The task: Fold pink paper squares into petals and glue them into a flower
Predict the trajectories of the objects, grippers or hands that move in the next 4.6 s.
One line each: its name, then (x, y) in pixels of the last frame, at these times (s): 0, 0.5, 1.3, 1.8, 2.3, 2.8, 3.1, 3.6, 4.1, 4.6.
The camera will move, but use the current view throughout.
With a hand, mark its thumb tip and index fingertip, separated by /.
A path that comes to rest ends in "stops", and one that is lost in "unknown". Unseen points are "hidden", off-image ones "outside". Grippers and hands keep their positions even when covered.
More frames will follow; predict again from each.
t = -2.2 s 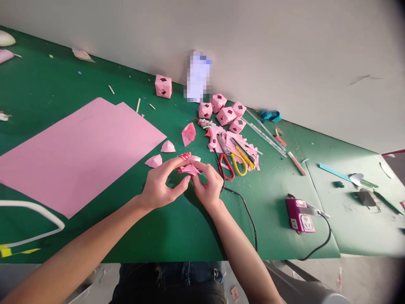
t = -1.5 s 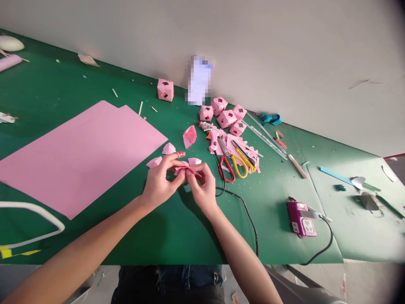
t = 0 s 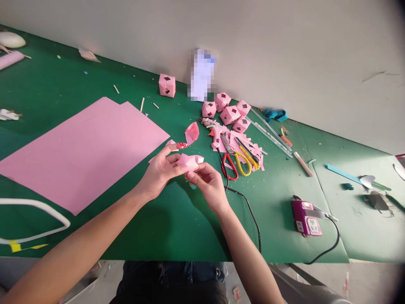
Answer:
folded pink paper petal: (188, 163) (189, 168) (189, 166) (188, 168) (189, 173) (189, 176) (189, 173) (189, 167) (187, 168) (187, 173)
left hand: (190, 165)/(184, 148) (191, 175)/(190, 153) (193, 172)/(188, 152) (193, 175)/(189, 153) (190, 178)/(194, 156) (189, 180)/(194, 154) (191, 180)/(190, 150) (192, 174)/(183, 146) (192, 177)/(187, 149) (188, 177)/(195, 155)
right hand: (187, 172)/(191, 174) (192, 169)/(194, 172) (201, 162)/(197, 163) (195, 169)/(189, 165) (191, 172)/(190, 170) (193, 174)/(190, 178) (193, 173)/(194, 179) (194, 169)/(193, 176) (193, 170)/(187, 165) (192, 173)/(190, 175)

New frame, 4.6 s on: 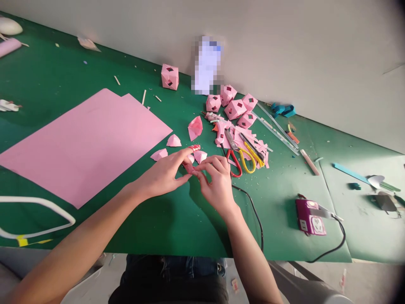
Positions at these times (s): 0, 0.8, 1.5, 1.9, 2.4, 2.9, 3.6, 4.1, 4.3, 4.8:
folded pink paper petal: (190, 169) (191, 161) (193, 169) (195, 165) (194, 167) (193, 168) (199, 164) (193, 168) (191, 165) (192, 168)
left hand: (191, 174)/(199, 150) (195, 167)/(188, 144) (198, 177)/(196, 148) (197, 159)/(192, 151) (196, 159)/(193, 147) (196, 163)/(192, 149) (199, 173)/(196, 148) (197, 171)/(196, 150) (196, 174)/(195, 150) (197, 177)/(197, 153)
right hand: (196, 169)/(193, 171) (202, 161)/(199, 156) (197, 168)/(198, 174) (199, 161)/(200, 164) (199, 162)/(196, 168) (199, 163)/(196, 169) (204, 162)/(204, 159) (196, 167)/(200, 165) (196, 168)/(199, 165) (196, 171)/(198, 167)

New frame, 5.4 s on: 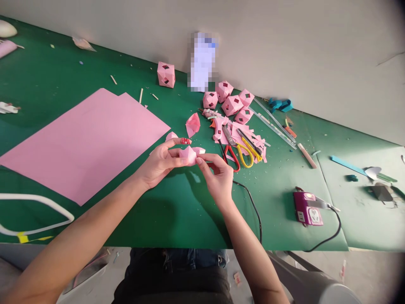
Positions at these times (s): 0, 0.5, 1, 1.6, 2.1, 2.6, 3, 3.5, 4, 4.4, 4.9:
folded pink paper petal: (188, 156) (188, 158) (190, 162) (191, 159) (192, 162) (193, 164) (192, 163) (191, 163) (191, 159) stops
left hand: (192, 160)/(190, 144) (191, 160)/(189, 145) (194, 167)/(193, 148) (193, 161)/(192, 145) (193, 162)/(194, 147) (193, 161)/(195, 148) (194, 162)/(194, 148) (194, 164)/(194, 148) (193, 156)/(190, 148) (192, 150)/(193, 148) (194, 158)/(188, 148)
right hand: (197, 158)/(195, 159) (193, 161)/(193, 160) (193, 165)/(195, 166) (193, 162)/(194, 164) (193, 164)/(196, 160) (197, 162)/(198, 167) (195, 161)/(198, 159) (195, 161)/(198, 161) (197, 158)/(199, 154) stops

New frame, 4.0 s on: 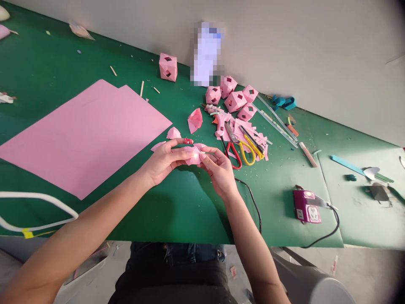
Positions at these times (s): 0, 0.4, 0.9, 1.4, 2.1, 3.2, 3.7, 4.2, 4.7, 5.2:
folded pink paper petal: (193, 155) (195, 154) (192, 155) (193, 152) (195, 155) (187, 145) (193, 150) (191, 148) stops
left hand: (195, 152)/(192, 144) (196, 145)/(195, 144) (197, 154)/(190, 144) (197, 155)/(190, 141) (201, 163)/(195, 143) (191, 140)/(187, 144) (191, 142)/(189, 145) (191, 142)/(190, 146) (192, 145)/(187, 143) (196, 153)/(185, 130)
right hand: (200, 154)/(201, 151) (198, 156)/(202, 148) (200, 153)/(200, 149) (204, 151)/(196, 153) (199, 159)/(202, 161) (190, 155)/(187, 154) (186, 155)/(192, 160) (189, 154)/(191, 158) (199, 150)/(195, 150) (191, 158)/(196, 144)

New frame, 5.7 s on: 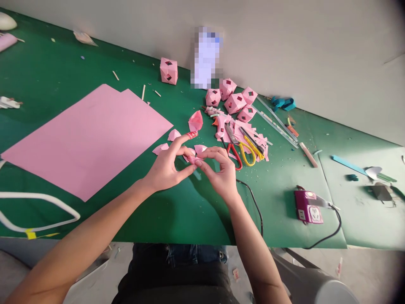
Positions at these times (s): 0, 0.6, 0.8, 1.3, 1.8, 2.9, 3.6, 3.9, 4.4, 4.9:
folded pink paper petal: (195, 161) (197, 165) (198, 162) (190, 169) (186, 174) (180, 161) (186, 161) (185, 163) (188, 163) (188, 164)
pink paper petal with reddish inside: (196, 122) (196, 122) (196, 122) (196, 122) (195, 123) (203, 151) (203, 157) (193, 159) stops
left hand: (198, 166)/(196, 136) (201, 171)/(200, 151) (198, 160)/(193, 148) (195, 165)/(189, 152) (191, 169)/(182, 159) (179, 147)/(177, 146) (194, 149)/(190, 145) (197, 150)/(192, 148) (199, 156)/(195, 146) (198, 159)/(195, 147)
right hand: (195, 159)/(196, 159) (198, 162)/(199, 166) (200, 160)/(200, 164) (202, 155)/(198, 161) (198, 122)/(199, 122) (205, 150)/(201, 149) (204, 154)/(208, 155) (196, 157)/(201, 155) (198, 155)/(201, 161) (194, 158)/(200, 166)

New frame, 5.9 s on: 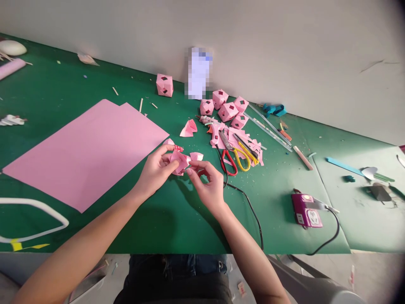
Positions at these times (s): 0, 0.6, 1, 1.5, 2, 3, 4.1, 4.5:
folded pink paper petal: (178, 164) (186, 169) (187, 173) (184, 163) stops
pink paper petal with reddish inside: (182, 163) (190, 169) (191, 173) (189, 162) (187, 161) (190, 165) (188, 163) (188, 162)
left hand: (183, 162)/(180, 153) (190, 170)/(185, 152) (185, 159)/(193, 153) (190, 162)/(180, 149) (195, 173)/(183, 152) (191, 166)/(184, 152) (187, 160)/(184, 153) (189, 164)/(185, 151)
right hand: (187, 169)/(187, 166) (199, 169)/(193, 168) (202, 169)/(192, 173) (195, 166)/(198, 162) (190, 165)/(196, 167) (198, 159)/(193, 165) (192, 162)/(194, 169) (194, 163)/(196, 170)

